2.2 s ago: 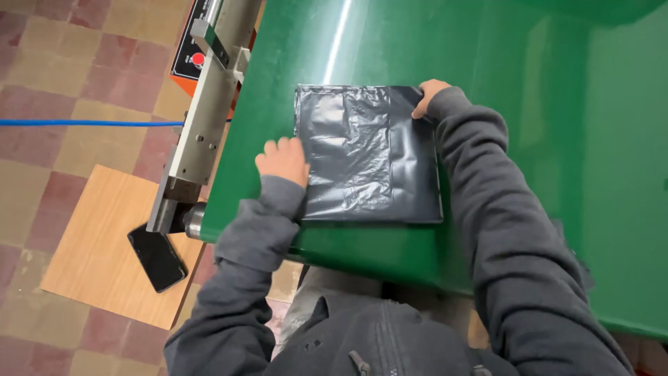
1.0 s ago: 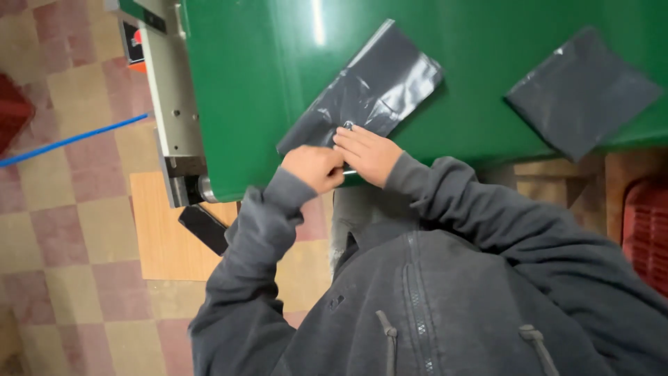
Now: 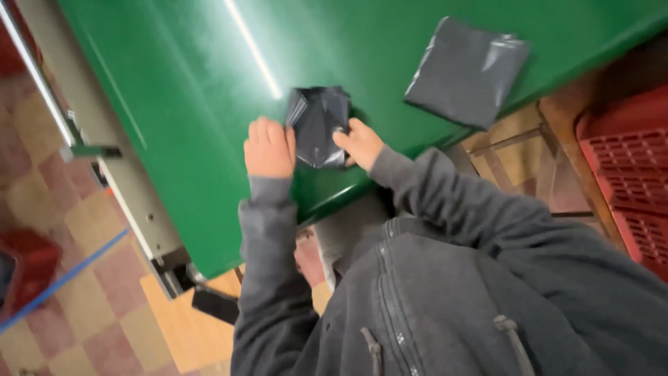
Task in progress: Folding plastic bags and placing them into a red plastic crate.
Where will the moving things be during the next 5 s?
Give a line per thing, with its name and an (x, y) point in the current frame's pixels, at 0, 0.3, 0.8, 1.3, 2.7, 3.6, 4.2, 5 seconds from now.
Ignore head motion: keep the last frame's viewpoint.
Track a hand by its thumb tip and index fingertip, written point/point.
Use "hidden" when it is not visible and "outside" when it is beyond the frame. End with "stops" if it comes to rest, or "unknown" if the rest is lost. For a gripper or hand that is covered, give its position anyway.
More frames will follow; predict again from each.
dark gray plastic bag: (318, 125) (463, 37) (455, 27) (477, 27) outside outside hidden hidden
left hand: (294, 127)/(280, 131) (411, 36)/(402, 35) (416, 12)/(400, 15) (448, 29)/outside (526, 78)/(534, 67) (514, 77)/(518, 64) (462, 158)/(463, 149) (452, 227)/(442, 205)
right hand: (334, 137)/(340, 131) (496, 42)/outside (490, 23)/outside (458, 79)/(480, 31) outside outside outside (520, 157)/(532, 138)

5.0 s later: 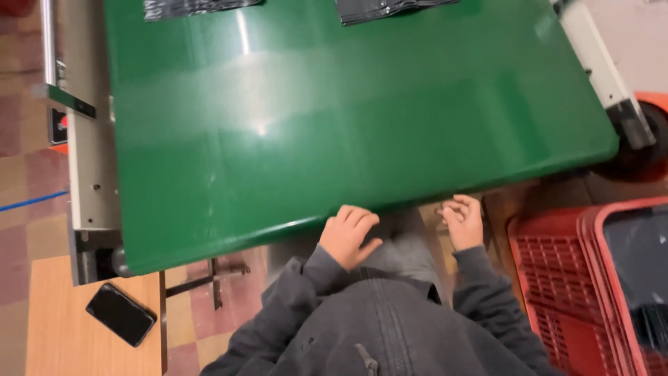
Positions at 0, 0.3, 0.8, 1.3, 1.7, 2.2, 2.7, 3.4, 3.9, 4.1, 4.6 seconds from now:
dark gray plastic bag: (391, 7) (391, 7) (410, 180) (382, 151) (381, 150) (383, 145) (379, 154) (389, 165) (389, 178) (416, 177) (413, 171)
left hand: (381, 242)/(378, 220) (390, 228)/(386, 185) (409, 258)/(413, 255) (314, 121)/(315, 125) (321, 141)/(313, 139) (364, 146)/(372, 135) (302, 151)/(318, 149) (383, 213)/(359, 169) (368, 218)/(367, 215) (364, 131)/(378, 174) (384, 147)/(373, 146)
right hand: (447, 210)/(459, 198) (443, 221)/(449, 203) (473, 234)/(469, 219) (442, 117)/(450, 104) (420, 97)/(423, 67) (411, 90)/(410, 80) (442, 155)/(434, 155) (384, 165)/(392, 127) (371, 233)/(361, 219) (408, 223)/(411, 235) (423, 202)/(425, 202)

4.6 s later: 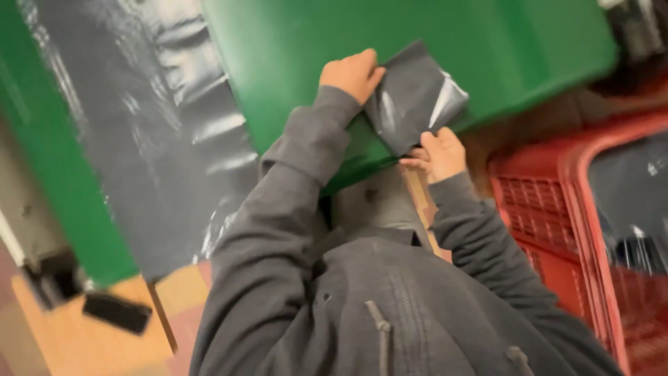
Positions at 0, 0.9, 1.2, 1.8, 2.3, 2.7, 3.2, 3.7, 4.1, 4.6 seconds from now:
dark gray plastic bag: (415, 99) (370, 82) stops
dark gray plastic bag: (141, 120) (115, 165) (108, 169) (139, 154) (227, 88) (225, 83) (183, 95) (166, 105) (207, 123) (219, 89)
left hand: (380, 72)/(366, 71) (132, 211)/(123, 207) (116, 219)/(119, 215) (155, 247)/(140, 235) (172, 96)/(164, 100) (165, 90)/(125, 76) (76, 101)/(154, 79) (169, 166)/(154, 156) (201, 118)/(211, 131) (182, 84)/(165, 80)
right hand: (426, 135)/(428, 134) (234, 178)/(207, 174) (214, 184)/(208, 183) (292, 196)/(292, 176) (259, 28)/(281, 17) (264, 28)/outside (241, 52)/(222, 48) (227, 109)/(209, 100) (245, 166)/(227, 165) (261, 102)/(259, 104)

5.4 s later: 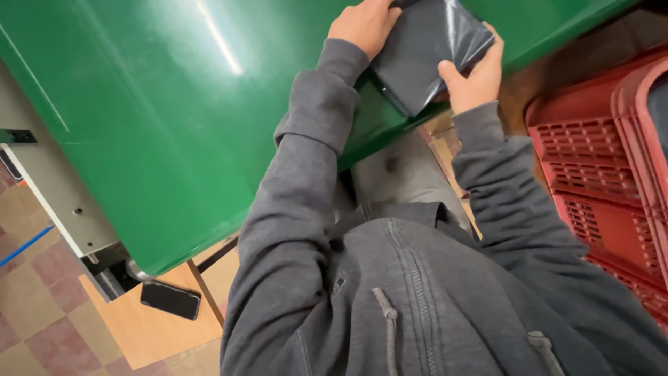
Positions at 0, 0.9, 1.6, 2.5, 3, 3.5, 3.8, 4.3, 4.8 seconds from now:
dark gray plastic bag: (428, 50) (438, 50) (650, 142) outside outside hidden hidden hidden hidden
left hand: (394, 14)/(388, 7) (416, 56)/(409, 9) (631, 151)/outside (486, 114)/(496, 96) (484, 120)/(494, 104) (378, 191)/(373, 180) (324, 237)/(322, 226) (331, 260)/(329, 251) (362, 250)/(356, 229)
right hand: (450, 67)/(483, 25) (401, 110)/(431, 59) outside outside outside unknown

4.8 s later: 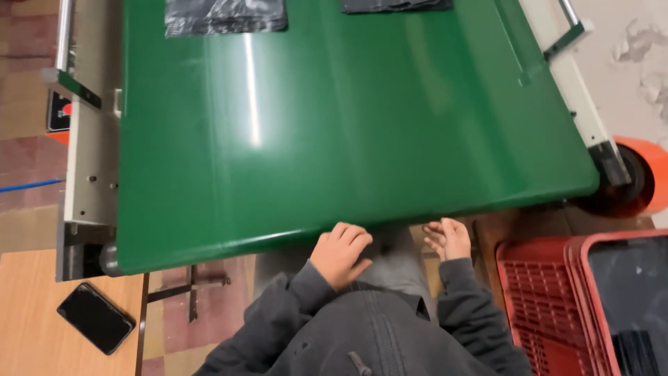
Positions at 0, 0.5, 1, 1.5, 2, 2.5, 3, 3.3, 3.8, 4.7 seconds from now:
dark gray plastic bag: (397, 5) (397, 5) (403, 173) (381, 162) (379, 161) (376, 150) (384, 166) (391, 162) (416, 174) (412, 180)
left hand: (369, 263)/(371, 240) (379, 243)/(390, 207) (398, 267)/(410, 254) (324, 131)/(322, 133) (317, 129)/(308, 122) (381, 142)/(376, 132) (299, 147)/(330, 152) (345, 169)/(327, 142) (374, 228)/(369, 187) (383, 179)/(369, 179)
right hand: (447, 219)/(447, 220) (456, 219)/(451, 217) (462, 260)/(470, 231) (436, 132)/(442, 122) (425, 118)/(434, 102) (409, 113)/(406, 100) (442, 170)/(436, 168) (427, 187)/(427, 150) (442, 166)/(460, 137) (425, 201)/(434, 195)

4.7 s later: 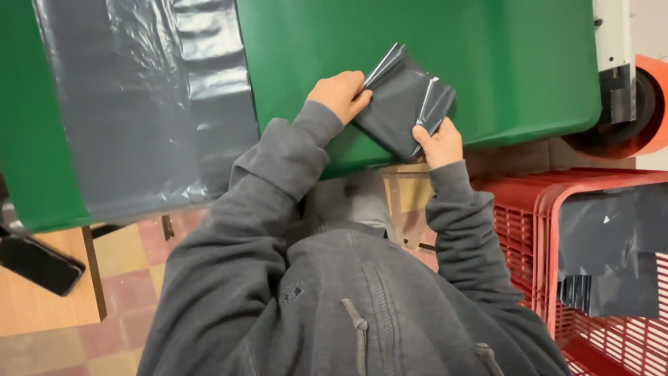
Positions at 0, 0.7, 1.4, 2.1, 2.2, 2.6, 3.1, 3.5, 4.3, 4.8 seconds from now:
dark gray plastic bag: (405, 102) (357, 98) stops
dark gray plastic bag: (148, 94) (148, 94) (119, 138) (189, 77) (192, 77) (176, 65) (137, 73) (142, 68) (113, 110) (170, 139)
left hand: (370, 96)/(354, 95) (96, 189)/(98, 199) (4, 189)/(36, 179) (118, 89)/(95, 65) (124, 92)/(83, 61) (92, 43)/(135, 54) (54, 83)/(52, 68) (124, 159)/(104, 138) (87, 159)/(80, 147) (152, 132)/(167, 149)
right hand: (415, 131)/(426, 125) (302, 180)/(301, 176) (267, 145)/(252, 121) (230, 14)/outside (230, 16)/outside (215, 5)/outside (229, 108)/(204, 101) (198, 3)/outside (193, 124)/(179, 99) (216, 185)/(196, 169)

